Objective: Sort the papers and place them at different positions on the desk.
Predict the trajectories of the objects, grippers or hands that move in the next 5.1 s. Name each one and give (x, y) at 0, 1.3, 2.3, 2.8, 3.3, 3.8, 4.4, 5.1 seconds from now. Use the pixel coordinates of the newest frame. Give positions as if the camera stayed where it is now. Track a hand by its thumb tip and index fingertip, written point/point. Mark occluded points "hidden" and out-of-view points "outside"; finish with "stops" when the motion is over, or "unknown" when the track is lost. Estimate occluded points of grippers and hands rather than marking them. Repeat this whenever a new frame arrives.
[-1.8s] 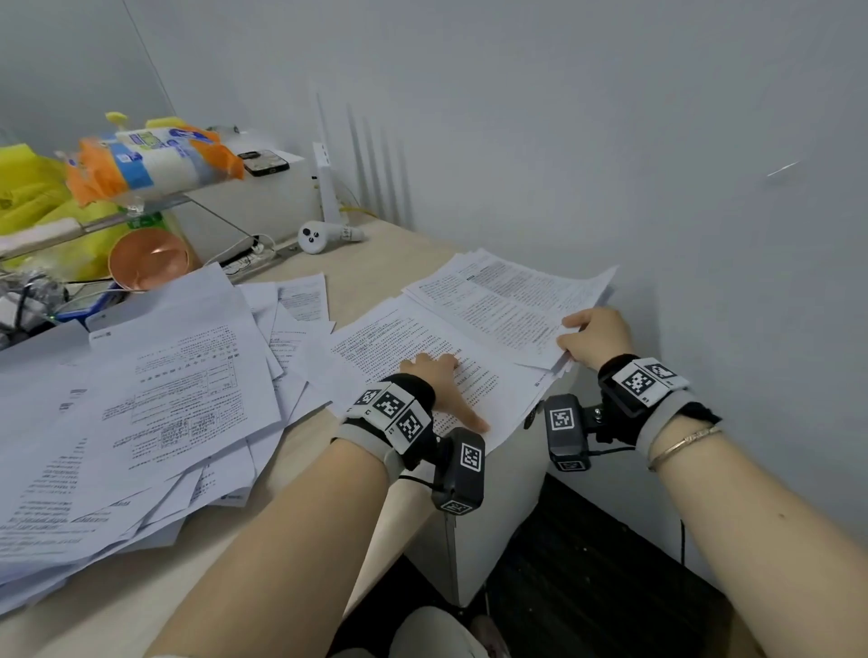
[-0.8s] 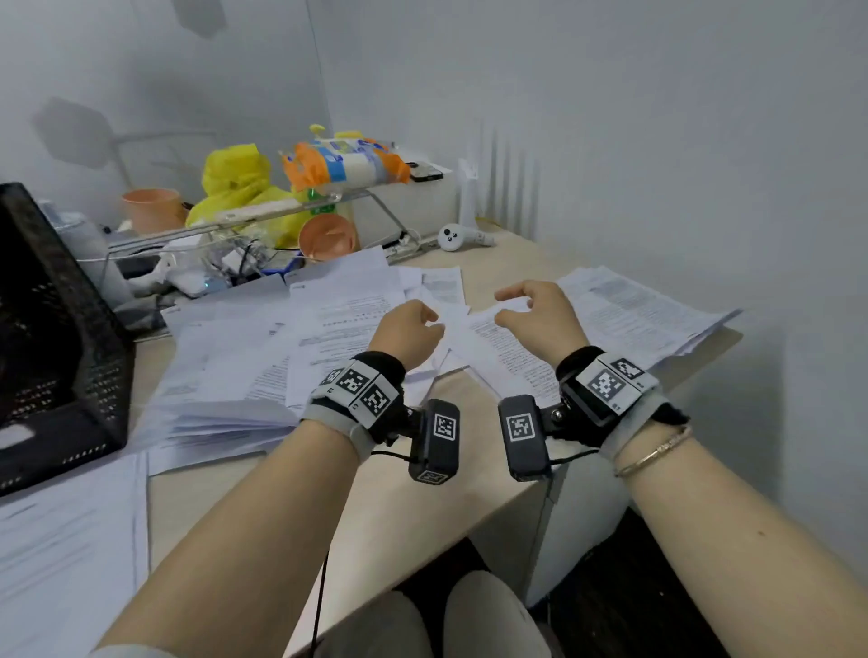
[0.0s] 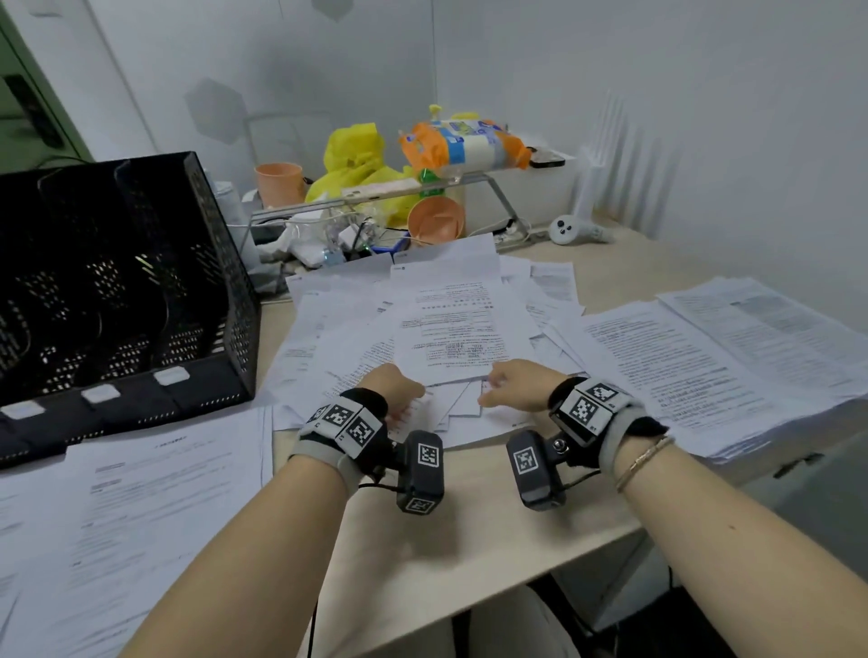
printed sheet with table and headings: (454, 330) (444, 268) (234, 302) outside outside outside stops
left hand: (418, 392)/(412, 406) (322, 231)/(349, 231) (54, 344)/(81, 348) outside outside outside outside (178, 397)/(185, 391)
right hand: (477, 397)/(499, 387) (496, 235)/(514, 197) (278, 323)/(293, 249) (3, 476)/(31, 395) outside outside outside (359, 373)/(358, 355)

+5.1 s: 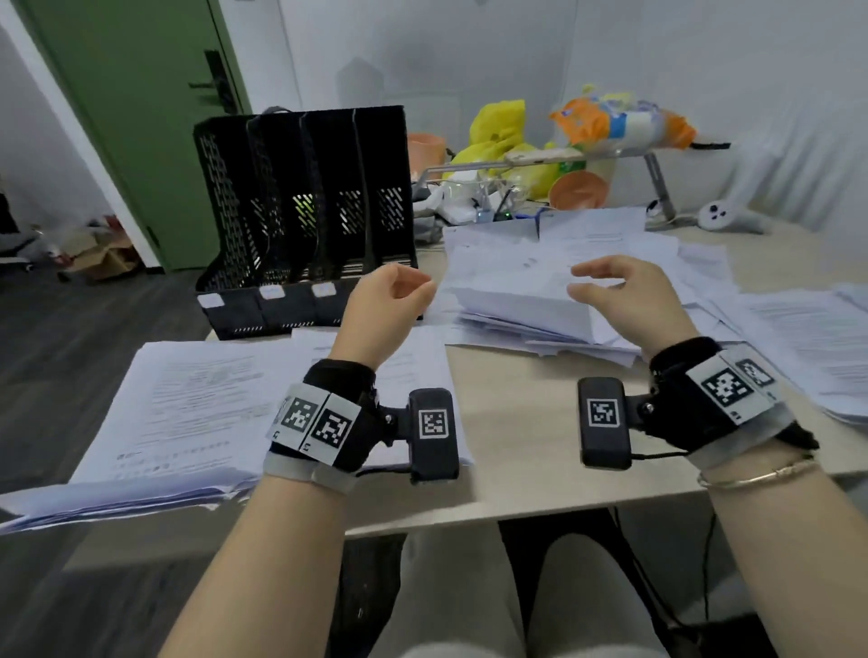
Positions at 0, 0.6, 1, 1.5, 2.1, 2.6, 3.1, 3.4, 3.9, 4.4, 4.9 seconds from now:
printed sheet with dense paragraphs: (522, 288) (577, 297) (606, 345) (613, 347) (650, 240) (749, 234) outside outside outside (856, 346) (856, 346)
left hand: (432, 278)/(432, 277) (502, 294)/(500, 295) (572, 372)/(569, 385) (540, 384)/(542, 366) (561, 330)/(582, 323) (692, 313)/(710, 296) outside/(856, 319) (857, 365)/(838, 340) (861, 416)/(832, 402) (801, 327)/(794, 321) (574, 284)/(559, 260)
right hand: (569, 285)/(567, 272) (631, 318)/(618, 344) (690, 379)/(694, 375) (696, 405)/(684, 393) (750, 339)/(742, 329) (826, 327)/(817, 305) outside outside outside outside (696, 303)/(691, 290)

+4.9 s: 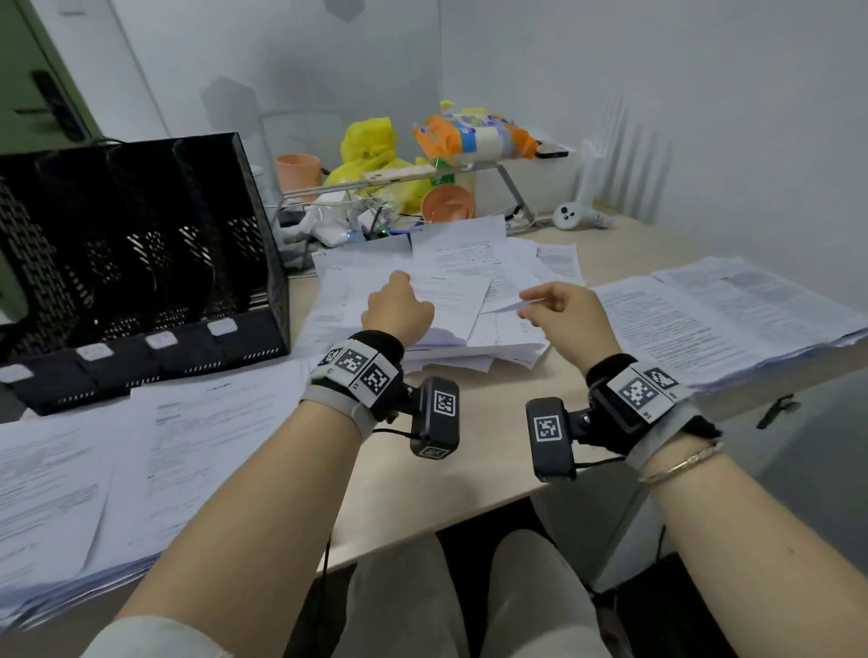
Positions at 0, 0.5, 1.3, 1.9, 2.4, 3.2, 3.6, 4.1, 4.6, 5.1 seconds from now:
printed sheet with title and short lines: (441, 305) (419, 316) (411, 319) (429, 344) (430, 331) (396, 240) (375, 223) (278, 255) (181, 402) (208, 468)
left hand: (421, 303)/(409, 280) (415, 373)/(417, 380) (405, 351)/(412, 347) (424, 393)/(415, 364) (414, 391)/(377, 361) (332, 314)/(352, 282) (306, 310)/(322, 282) (185, 364)/(215, 326) (103, 452)/(115, 437) (132, 464)/(132, 441)
right hand: (524, 309)/(519, 297) (450, 342)/(454, 338) (472, 362)/(473, 334) (513, 365)/(518, 340) (520, 346)/(515, 336) (482, 326)/(484, 308) (463, 333)/(459, 311) (382, 344)/(381, 285) (272, 428)/(263, 414) (281, 482)/(277, 456)

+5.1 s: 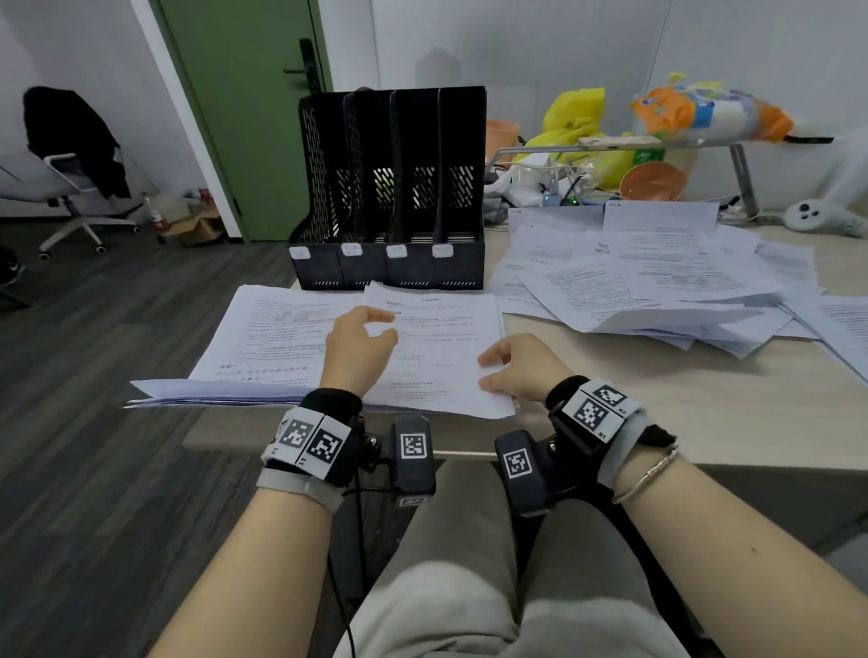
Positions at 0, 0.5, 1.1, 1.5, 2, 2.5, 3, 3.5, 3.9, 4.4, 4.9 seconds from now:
printed sheet with dense paragraphs: (610, 296) (610, 296) (610, 296) (622, 291) (628, 309) (607, 238) (637, 177) (728, 219) outside outside outside
left hand: (391, 327)/(392, 312) (422, 306)/(416, 289) (564, 275)/(563, 275) (603, 286)/(602, 325) (582, 326)/(588, 319) (538, 284)/(558, 249) (548, 269)/(564, 228) (645, 269)/(676, 248) (803, 295)/(828, 268) outside outside
right hand: (483, 380)/(479, 361) (470, 349)/(477, 322) (618, 341)/(616, 339) (644, 330)/(650, 306) (623, 350)/(648, 372) (677, 300)/(669, 317) (717, 283)/(706, 271) (845, 266)/(847, 241) outside outside outside

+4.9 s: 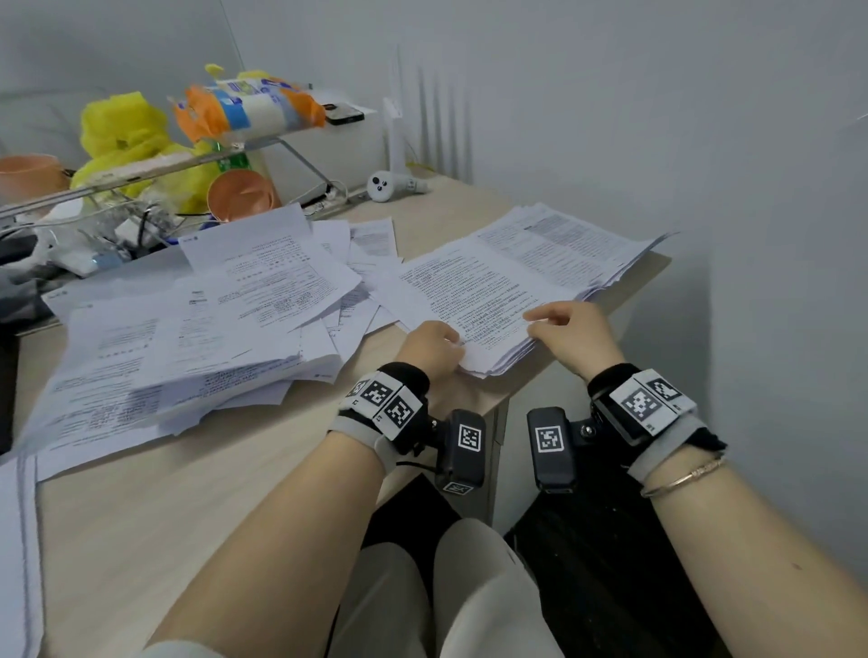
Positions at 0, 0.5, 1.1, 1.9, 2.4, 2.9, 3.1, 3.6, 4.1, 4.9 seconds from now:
printed sheet with dense paragraphs: (475, 294) (453, 292) stops
printed sheet with table and headings: (269, 271) (269, 271) (269, 271) (265, 282) (271, 254) (276, 234) (244, 227) (130, 184) (94, 238) outside
left hand: (459, 347)/(456, 339) (399, 303)/(387, 287) (252, 338)/(242, 323) (287, 397)/(256, 358) (254, 377)/(240, 372) (153, 253)/(139, 240) (135, 237)/(140, 231) outside outside outside
right hand: (531, 324)/(521, 315) (473, 283)/(458, 275) (304, 299)/(311, 303) (307, 306)/(322, 287) (333, 234)/(334, 224) (318, 125)/(257, 114) (269, 48)/(148, 10) (240, 248)/(193, 208) (214, 303)/(135, 240) outside

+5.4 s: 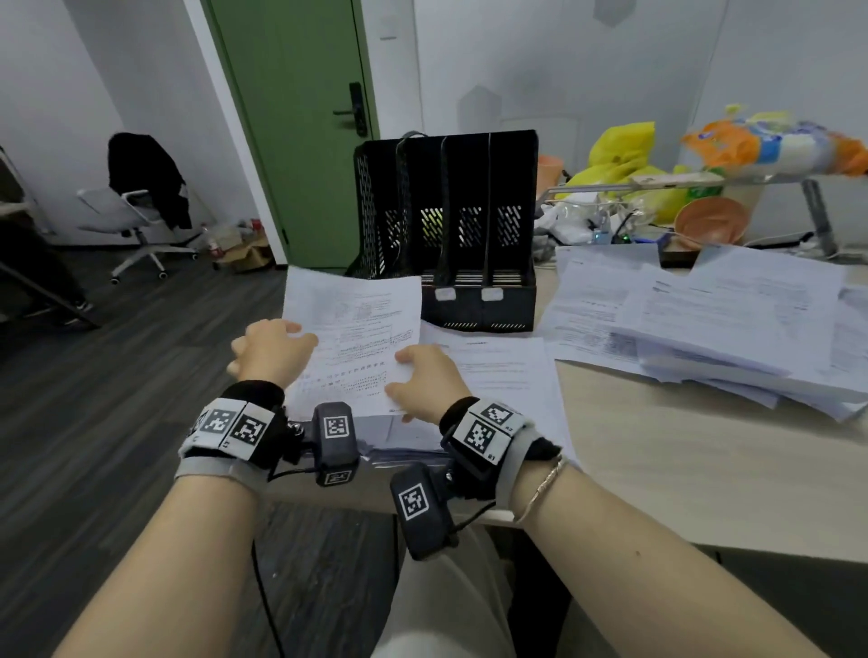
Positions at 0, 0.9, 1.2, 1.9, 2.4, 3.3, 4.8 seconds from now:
printed sheet with table and headings: (353, 339) (331, 396) (338, 383) stops
printed sheet with title and short lines: (705, 316) (705, 316) (705, 316) (705, 316) (705, 316) (752, 374) (733, 255)
left hand: (311, 339)/(301, 329) (342, 413)/(334, 407) (338, 391)/(339, 384) (550, 304)/(551, 298) (656, 316)/(648, 314) (649, 390)/(637, 395) (642, 345)/(636, 332)
right hand: (394, 384)/(399, 353) (342, 477)/(365, 424) (351, 442)/(374, 397) (608, 332)/(599, 311) (712, 360)/(712, 360) (795, 415)/(821, 467) (859, 390)/(839, 359)

